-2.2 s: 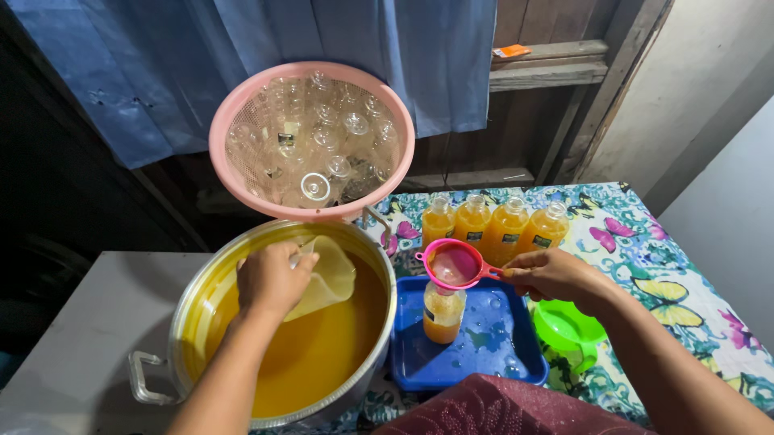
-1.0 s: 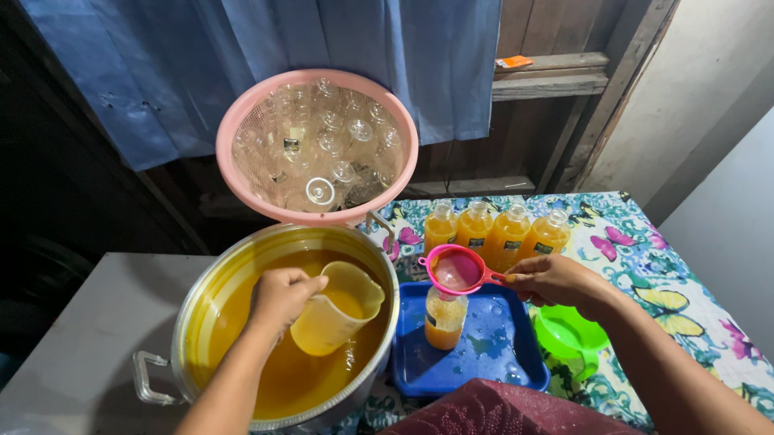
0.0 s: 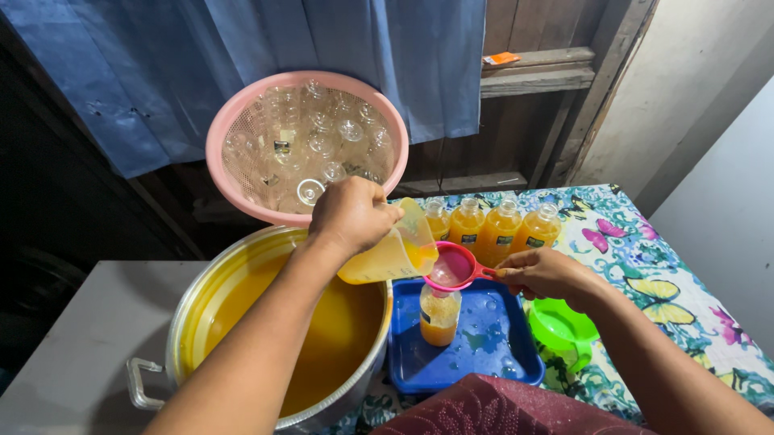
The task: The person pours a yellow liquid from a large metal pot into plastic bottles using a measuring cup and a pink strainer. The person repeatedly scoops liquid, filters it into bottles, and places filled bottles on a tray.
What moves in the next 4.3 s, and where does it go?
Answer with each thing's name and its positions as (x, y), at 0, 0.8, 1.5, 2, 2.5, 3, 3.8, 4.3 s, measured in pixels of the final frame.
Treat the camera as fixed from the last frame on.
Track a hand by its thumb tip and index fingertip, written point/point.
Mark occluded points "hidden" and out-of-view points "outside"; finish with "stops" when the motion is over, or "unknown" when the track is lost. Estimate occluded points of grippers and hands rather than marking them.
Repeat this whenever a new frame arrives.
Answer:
translucent measuring cup: (392, 248) (395, 251) (397, 250) (397, 250) (403, 249) (406, 250) (411, 250) (414, 249)
left hand: (399, 213)/(381, 211) (405, 219)/(389, 216) (406, 217)/(392, 212) (409, 216)/(396, 212) (411, 216)/(400, 214) (414, 216)/(402, 217) (420, 217)/(408, 221) (425, 221)/(411, 222)

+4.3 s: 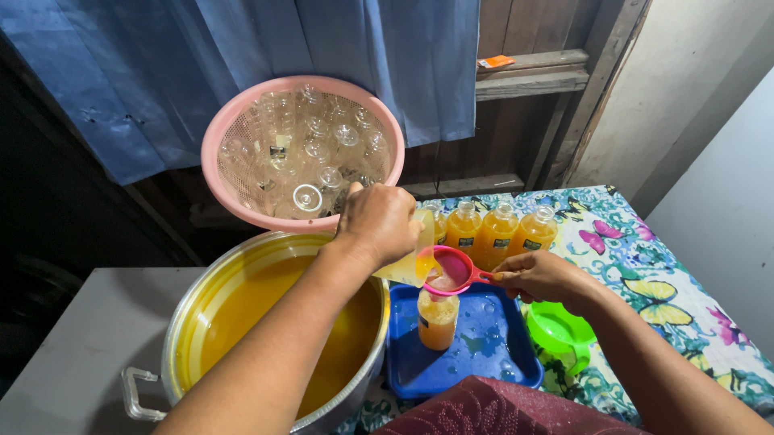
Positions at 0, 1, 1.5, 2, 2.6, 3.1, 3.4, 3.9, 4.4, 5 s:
translucent measuring cup: (409, 254) (409, 249) (406, 243) (375, 249) (272, 326) (312, 309) (349, 265) (396, 252) (409, 254) (408, 254)
left hand: (419, 226)/(405, 226) (431, 236)/(418, 233) (437, 235)/(426, 239) (372, 220)/(354, 223) (305, 311)/(297, 315) (307, 279)/(296, 293) (340, 236)/(327, 242) (406, 222)/(388, 217) (418, 227)/(405, 229) (417, 226)/(404, 229)

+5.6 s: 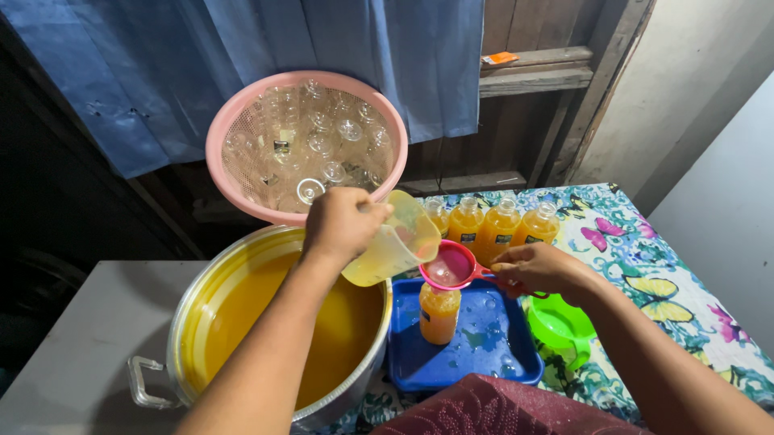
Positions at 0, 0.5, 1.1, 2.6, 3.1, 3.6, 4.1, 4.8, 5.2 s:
translucent measuring cup: (394, 242) (357, 247) (361, 253) (442, 211) (485, 206) (473, 209) (452, 211) (308, 240) (250, 240)
pink strainer with funnel: (449, 265) (449, 254) (492, 307) (486, 321) stops
clear plastic bottle: (439, 314) (439, 314) (439, 314) (531, 237) (611, 229) (582, 235) (565, 224) stops
left hand: (388, 210)/(371, 216) (333, 218)/(333, 221) (339, 226)/(335, 241) (421, 181)/(417, 195) (467, 177)/(459, 193) (455, 183)/(445, 198) (433, 183)/(425, 200) (278, 215)/(277, 237) (218, 216)/(222, 236)
right hand: (497, 268)/(493, 272) (473, 249)/(471, 245) (513, 309)/(516, 303) (541, 208)/(549, 189) (607, 204)/(618, 193) (582, 221)/(583, 204) (553, 188)/(561, 169) (355, 208)/(353, 196) (301, 207)/(307, 172)

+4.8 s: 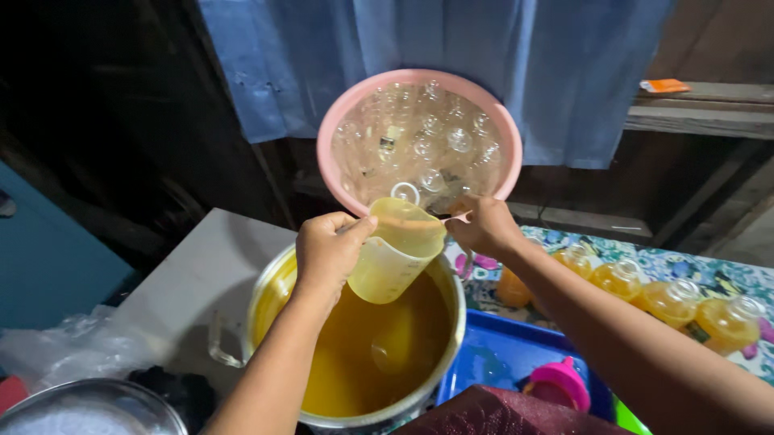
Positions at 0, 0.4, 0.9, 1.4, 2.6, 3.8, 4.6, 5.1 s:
translucent measuring cup: (395, 250) (343, 234) (335, 231) (398, 233) (442, 261) (458, 257) (437, 264) (376, 290)
pink strainer with funnel: (556, 389) (556, 389) (556, 389) (556, 389) (556, 389) (622, 308) (554, 311) (546, 293)
clear plastic bottle: hidden (391, 187) (398, 189) (511, 171) (524, 343) (520, 350) stops
left hand: (374, 218)/(368, 238) (321, 203)/(319, 222) (314, 204)/(313, 223) (379, 203)/(371, 223) (425, 227)/(421, 240) (442, 222)/(432, 240) (420, 231)/(415, 244) (373, 266)/(357, 277)
right hand: (448, 225)/(449, 211) (394, 207)/(409, 174) (418, 195)/(438, 176) (564, 196)/(517, 180) (511, 370)/(539, 321) (632, 319)/(633, 318) (576, 337)/(588, 304) (591, 336)/(585, 324)

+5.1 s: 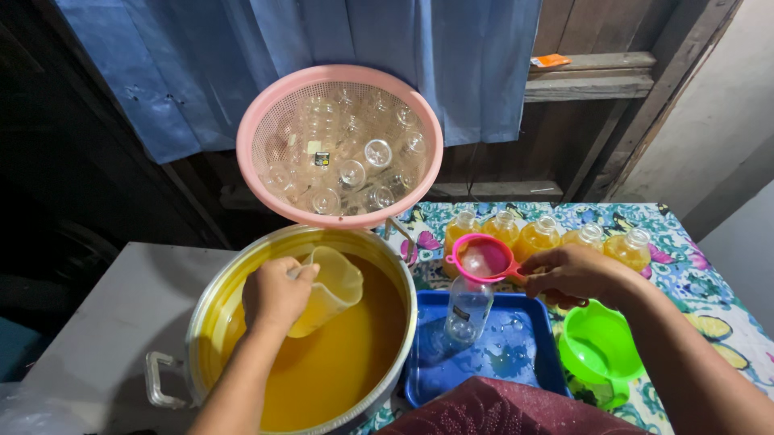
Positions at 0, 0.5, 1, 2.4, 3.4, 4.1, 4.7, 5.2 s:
translucent measuring cup: (323, 291) (288, 318) (330, 333) (411, 248) (425, 253) stops
left hand: (316, 268)/(301, 283) (322, 310)/(314, 314) (342, 316)/(330, 320) (399, 215)/(392, 228) (428, 219)/(409, 224) (429, 219)/(412, 221) (432, 216)/(416, 217) (435, 216)/(420, 215)

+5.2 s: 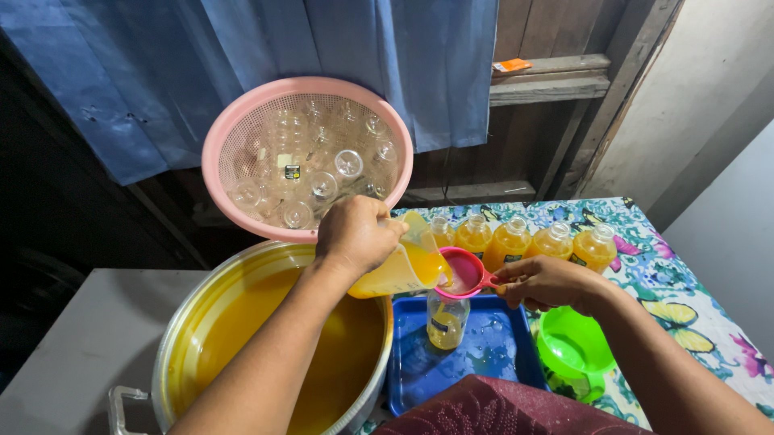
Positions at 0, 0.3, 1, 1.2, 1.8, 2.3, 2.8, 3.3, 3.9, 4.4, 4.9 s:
left hand: (403, 225)/(389, 226) (405, 225)/(389, 224) (407, 225)/(392, 224) (407, 226)/(393, 221) (409, 226)/(394, 220) (411, 226)/(396, 219) (410, 226)/(396, 221) (402, 225)/(385, 227) (392, 229)/(373, 233) (401, 223)/(387, 220) (413, 226)/(398, 219)
right hand: (504, 294)/(493, 282) (505, 295)/(492, 284) (503, 294)/(492, 283) (502, 293)/(492, 284) (503, 292)/(492, 284) (506, 294)/(494, 284) (503, 292)/(493, 285) (513, 294)/(504, 290) (544, 271)/(536, 269) (541, 278)/(533, 277) (544, 278)/(533, 277)

